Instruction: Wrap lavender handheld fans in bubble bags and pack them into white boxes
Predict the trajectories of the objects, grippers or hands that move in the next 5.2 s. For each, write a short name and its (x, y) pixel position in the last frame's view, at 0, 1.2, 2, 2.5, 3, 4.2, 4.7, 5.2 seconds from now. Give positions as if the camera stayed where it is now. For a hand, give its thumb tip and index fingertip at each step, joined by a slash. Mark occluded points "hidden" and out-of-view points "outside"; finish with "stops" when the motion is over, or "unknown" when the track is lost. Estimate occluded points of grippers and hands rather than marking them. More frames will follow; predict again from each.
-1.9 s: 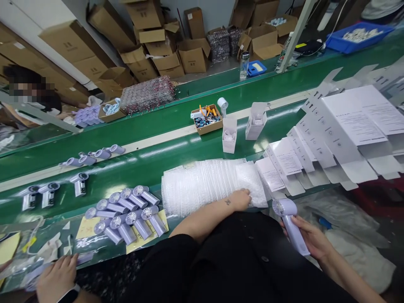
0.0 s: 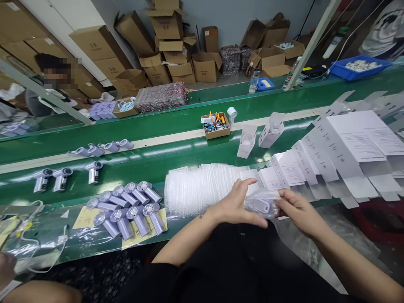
lavender handheld fan: (261, 205) (215, 136) hidden hidden hidden hidden hidden hidden
clear bubble bag: (260, 202) (214, 137) hidden hidden hidden hidden hidden hidden
small white box: hidden (222, 150) (221, 143) (230, 140) stops
lavender handheld fan: (155, 218) (155, 218) (155, 218) (155, 218) (184, 206) (275, 219) (286, 219) (275, 218)
clear bubble bag: hidden hidden hidden hidden hidden (262, 181) (253, 184) (253, 184)
left hand: (263, 218)/(259, 188) (210, 139)/(208, 139) (222, 144)/(223, 142) (169, 179)/(171, 182) (188, 210)/(191, 212) (255, 199)/(258, 201) (253, 186)/(255, 188) (256, 197)/(258, 196)
right hand: (274, 200)/(273, 203) (227, 141)/(221, 135) (248, 136)/(253, 134) unknown

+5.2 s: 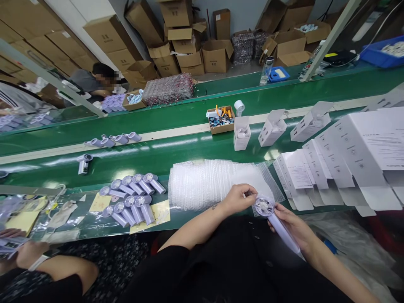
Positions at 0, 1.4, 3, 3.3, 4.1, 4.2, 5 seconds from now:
lavender handheld fan: (275, 221) (273, 215) (274, 217) (275, 213) (276, 215) (274, 197) (244, 190)
clear bubble bag: (252, 183) (250, 173) (261, 174) (262, 176) (273, 205) (271, 201) (244, 192)
left hand: (256, 198)/(258, 197) (258, 203)/(260, 202) (261, 199)/(263, 200) (258, 199)/(260, 197) (263, 202)/(265, 201) (261, 195)/(262, 195) (250, 186)/(242, 179)
right hand: (274, 212)/(270, 204) (272, 204)/(273, 195) (268, 201)/(272, 196) (269, 199)/(267, 199) (278, 202)/(283, 209) (284, 201)/(287, 207) (284, 188)/(290, 194)

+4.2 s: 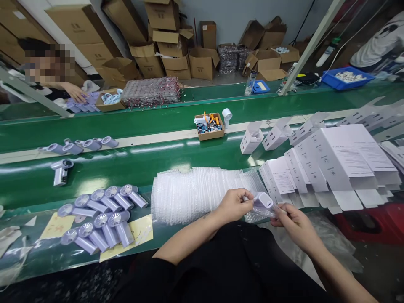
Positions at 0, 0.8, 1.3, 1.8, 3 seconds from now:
lavender handheld fan: (263, 204) (234, 198) (208, 164) (192, 147) (211, 131)
clear bubble bag: (261, 208) (234, 200) (206, 163) (190, 147) (211, 131)
small white box: hidden hidden (224, 152) (215, 153) (223, 143)
left hand: (252, 203)/(253, 202) (240, 194)/(232, 187) (196, 154)/(196, 155) (177, 141)/(176, 144) (214, 134)/(207, 129)
right hand: (273, 208)/(276, 213) (270, 193)/(275, 198) (239, 163)/(250, 154) (210, 155)/(204, 139) (226, 146)/(225, 137)

